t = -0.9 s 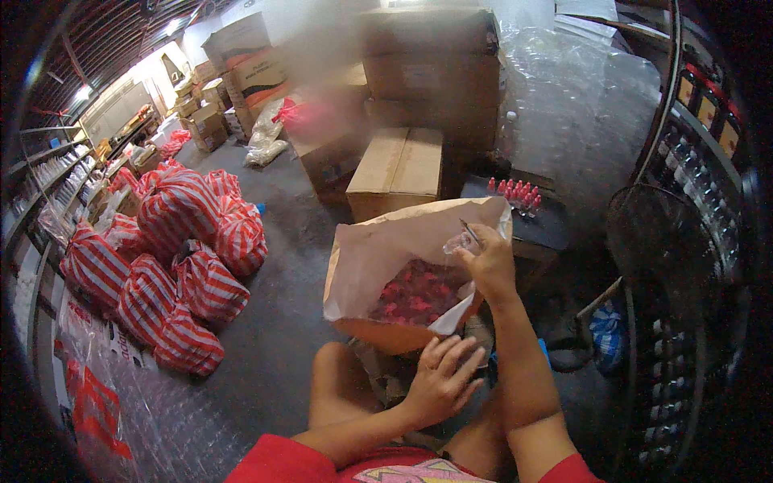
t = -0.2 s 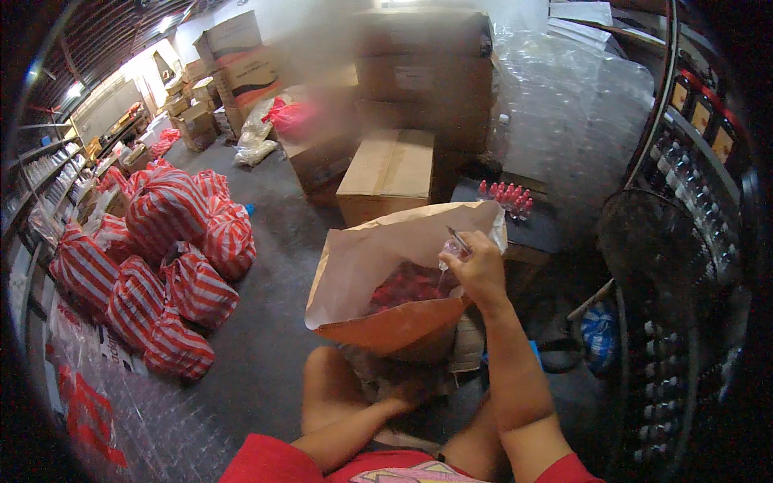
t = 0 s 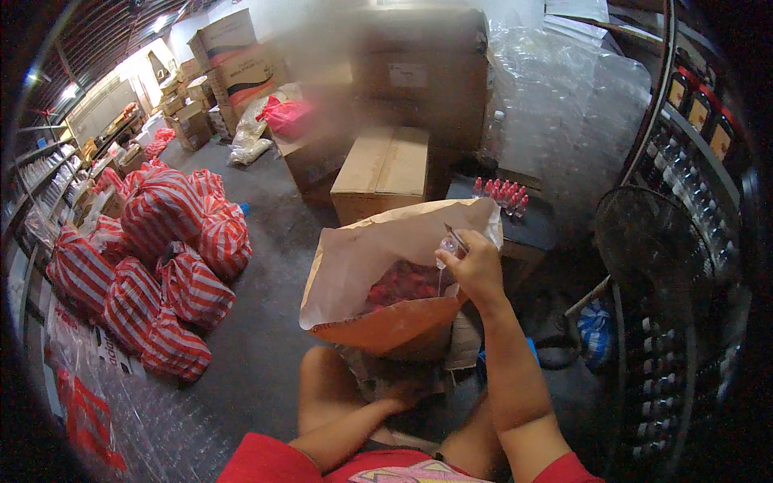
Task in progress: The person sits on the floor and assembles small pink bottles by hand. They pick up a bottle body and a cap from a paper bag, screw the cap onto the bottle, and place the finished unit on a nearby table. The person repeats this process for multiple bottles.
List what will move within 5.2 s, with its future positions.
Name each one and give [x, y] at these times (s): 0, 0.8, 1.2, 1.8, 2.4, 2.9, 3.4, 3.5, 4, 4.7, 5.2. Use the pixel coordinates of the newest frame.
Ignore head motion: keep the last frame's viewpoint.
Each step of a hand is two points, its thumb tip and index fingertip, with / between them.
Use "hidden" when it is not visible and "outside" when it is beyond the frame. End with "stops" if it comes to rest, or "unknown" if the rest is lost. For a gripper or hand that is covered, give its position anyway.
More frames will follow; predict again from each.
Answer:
small clear bottle with pink cap: [477, 188] [477, 188] [477, 188] [477, 188] [477, 188] [477, 188] [477, 188] [477, 188] [480, 186] [511, 216] [553, 262]
thin metal hand tool: [457, 238] [463, 234] [464, 234] [462, 234] [460, 236] [465, 233] [578, 240] [582, 253] [573, 318] [557, 308] [590, 256]
left hand: [426, 393]/[423, 387] [424, 392]/[419, 382] [423, 390]/[418, 379] [424, 391]/[418, 381] [425, 391]/[419, 385] [423, 391]/[422, 384] [470, 363]/[469, 354] [502, 326]/[504, 315] [495, 198]/[485, 183] [473, 195]/[472, 190] [533, 254]/[531, 250]
right hand: [442, 255]/[452, 239] [442, 251]/[450, 238] [441, 251]/[450, 242] [441, 250]/[449, 239] [442, 253]/[448, 242] [445, 245]/[455, 221] [558, 238]/[559, 236] [565, 250]/[566, 249] [574, 327]/[574, 317] [561, 320]/[563, 308] [570, 256]/[564, 250]

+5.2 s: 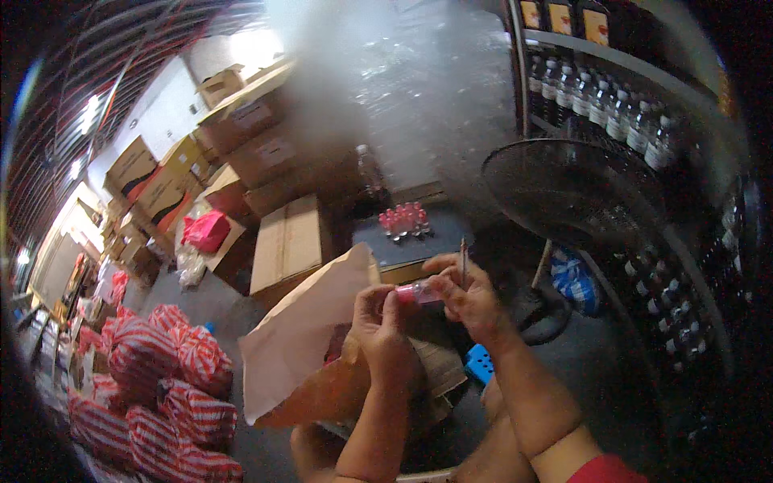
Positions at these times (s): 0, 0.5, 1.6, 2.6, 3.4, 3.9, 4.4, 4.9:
small clear bottle with pink cap: [418, 292] [269, 372] [267, 368] [277, 366] [307, 370] [306, 358] stops
thin metal hand tool: [464, 262] [298, 374] [298, 362] hidden [312, 348] [312, 346] [313, 352] [322, 348]
left hand: [395, 294]/[393, 289] [236, 367]/[247, 362] [238, 360]/[250, 363] [244, 362]/[256, 363] [292, 361]/[297, 348] [293, 363]/[288, 362] [281, 356]/[283, 355] [282, 359]/[284, 354]
right hand: [431, 279]/[431, 271] [307, 382]/[307, 369] [299, 369]/[309, 370] [331, 320]/[332, 327] [308, 370]/[301, 357] [303, 365]/[305, 345] [305, 370]/[304, 362] [307, 368]/[306, 347]

